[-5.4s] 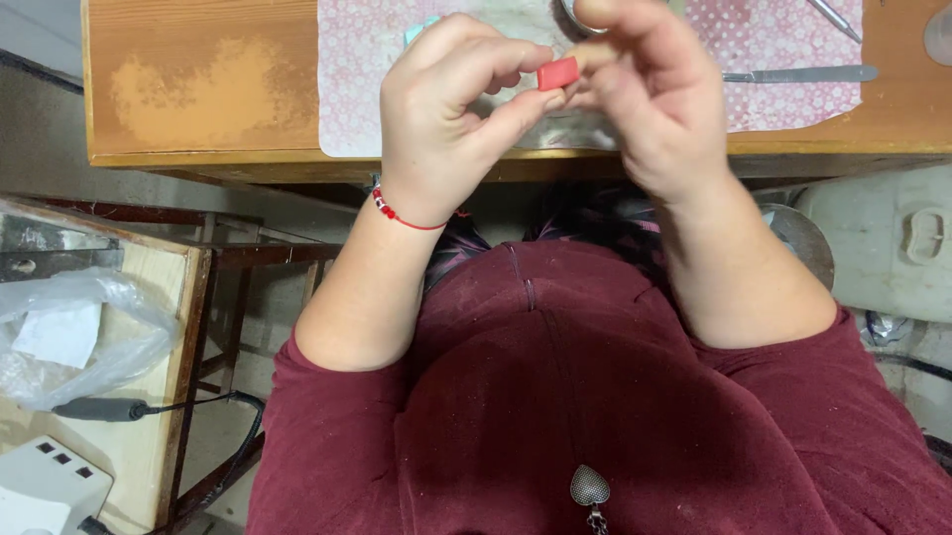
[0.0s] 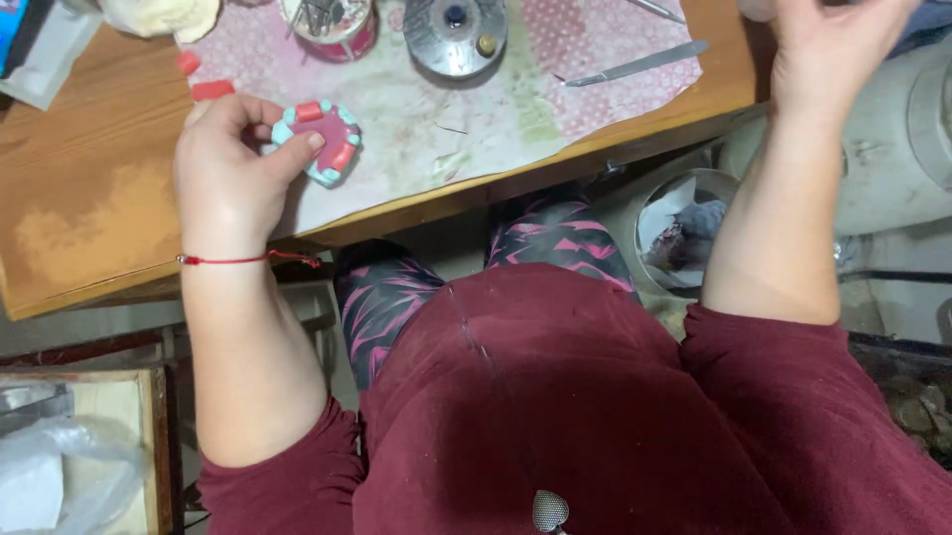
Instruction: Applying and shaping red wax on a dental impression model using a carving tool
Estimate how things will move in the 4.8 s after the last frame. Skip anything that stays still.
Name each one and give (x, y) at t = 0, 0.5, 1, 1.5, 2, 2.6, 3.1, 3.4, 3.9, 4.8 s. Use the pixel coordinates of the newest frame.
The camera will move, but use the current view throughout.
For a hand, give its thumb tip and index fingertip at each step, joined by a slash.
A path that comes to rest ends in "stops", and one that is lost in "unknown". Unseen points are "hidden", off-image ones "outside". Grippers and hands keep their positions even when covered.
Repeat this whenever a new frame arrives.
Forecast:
teal dental model with pink plate: (317, 141) (279, 118) (270, 104) (280, 109) (251, 112) (260, 121) (253, 121) (245, 115) (231, 134) (246, 132)
translucent plastic alcohol torch bottle: hidden (612, 43) (393, 132) (389, 144) (408, 128) (352, 155) (354, 157) (356, 131) (352, 130) (348, 139)
left hand: (318, 138)/(284, 125) (285, 113)/(254, 90) (247, 118)/(225, 103) (249, 114)/(231, 110) (242, 116)/(186, 99) (234, 114)/(222, 93) (220, 119)/(222, 100) (232, 134)/(215, 102) (267, 156)/(155, 123) (287, 155)/(179, 119)

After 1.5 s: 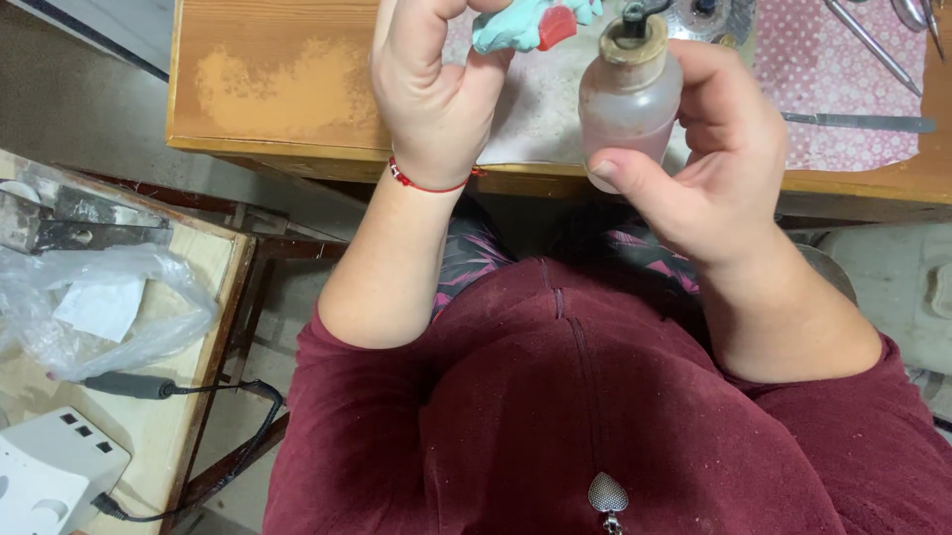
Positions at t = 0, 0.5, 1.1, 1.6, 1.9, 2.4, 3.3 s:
teal dental model with pink plate: (533, 25) (510, 18) (499, 32) (495, 29) (495, 20) (492, 32) (494, 37)
translucent plastic alcohol torch bottle: (629, 98) (666, 87) (577, 96) (578, 99) (605, 73) (602, 71) (584, 79)
left hand: (495, 21)/(496, 10) (498, 19)/outside (485, 15)/outside (473, 16)/outside (479, 34)/outside (511, 67)/outside (518, 74)/(441, 1)
right hand: (598, 159)/(646, 61) (627, 146)/(694, 47) (546, 149)/(600, 58) (549, 145)/(600, 63) (562, 127)/(630, 36) (558, 123)/(625, 43) (550, 131)/(604, 54)

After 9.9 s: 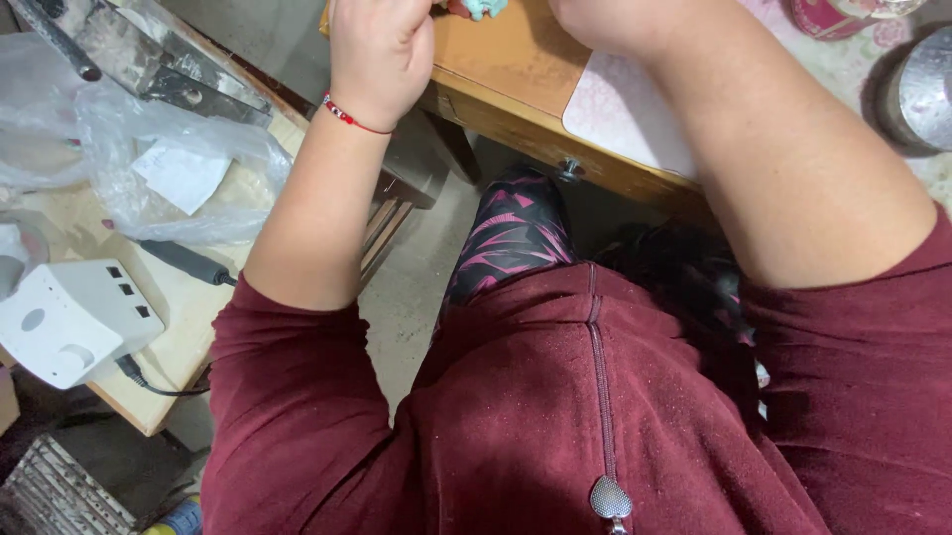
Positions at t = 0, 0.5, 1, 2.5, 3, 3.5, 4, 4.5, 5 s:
teal dental model with pink plate: hidden (488, 7) (373, 17) (874, 66) (919, 23) (945, 24) (933, 48) (927, 75) (926, 65)

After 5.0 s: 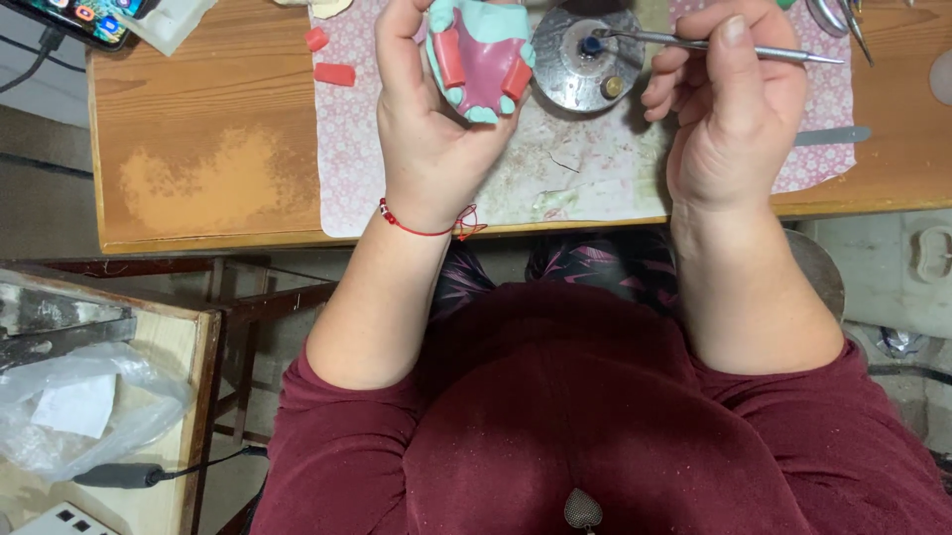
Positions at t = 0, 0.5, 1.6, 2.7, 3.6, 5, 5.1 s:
teal dental model with pink plate: (480, 59) (483, 53) (476, 58) (483, 61) (510, 81) stops
metal wax carving tool: (721, 48) (723, 48) (713, 48) (714, 47) (669, 95) (665, 99) (660, 105)
left hand: (521, 77)/outside (520, 77)/outside (504, 86)/outside (508, 91)/outside (519, 102)/(479, 51) stops
right hand: (732, 19)/(695, 30) (733, 17)/(699, 32) (733, 23)/(690, 29) (734, 20)/(686, 31) (683, 87)/(656, 74) (681, 93)/(657, 80) (673, 101)/(649, 87)

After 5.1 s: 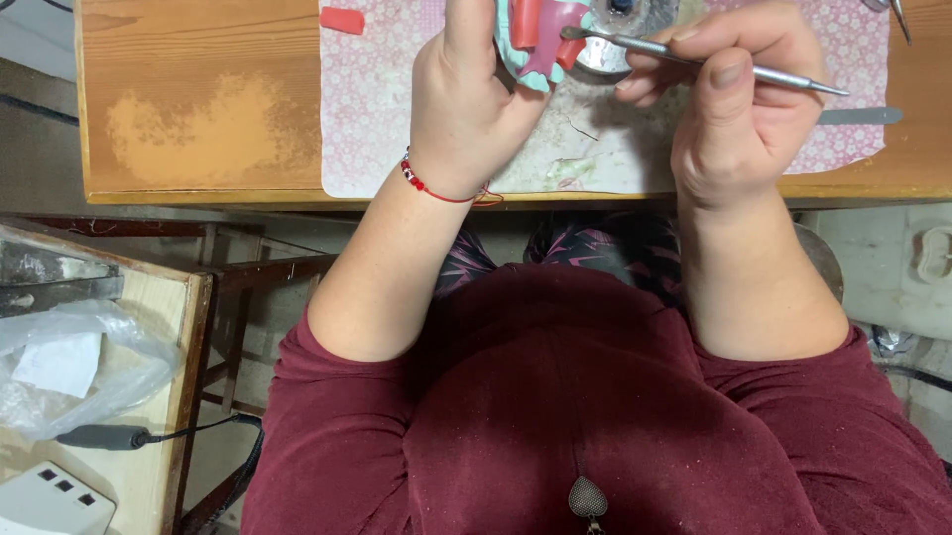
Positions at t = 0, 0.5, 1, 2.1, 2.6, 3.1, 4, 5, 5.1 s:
metal wax carving tool: (707, 62) (701, 71) hidden outside (719, 36) (712, 56) (698, 81) (693, 80) (708, 58)
left hand: (541, 64)/(511, 2) (546, 63)/outside (539, 57)/outside (571, 41)/outside (574, 45)/outside (545, 56)/outside (540, 54)/outside (545, 58)/outside (551, 56)/outside
right hand: (726, 55)/(694, 44) (711, 71)/(685, 56) outside outside (725, 19)/(698, 25) (717, 47)/(694, 44) (696, 79)/(670, 68) (694, 83)/(667, 67) (719, 63)/(688, 50)

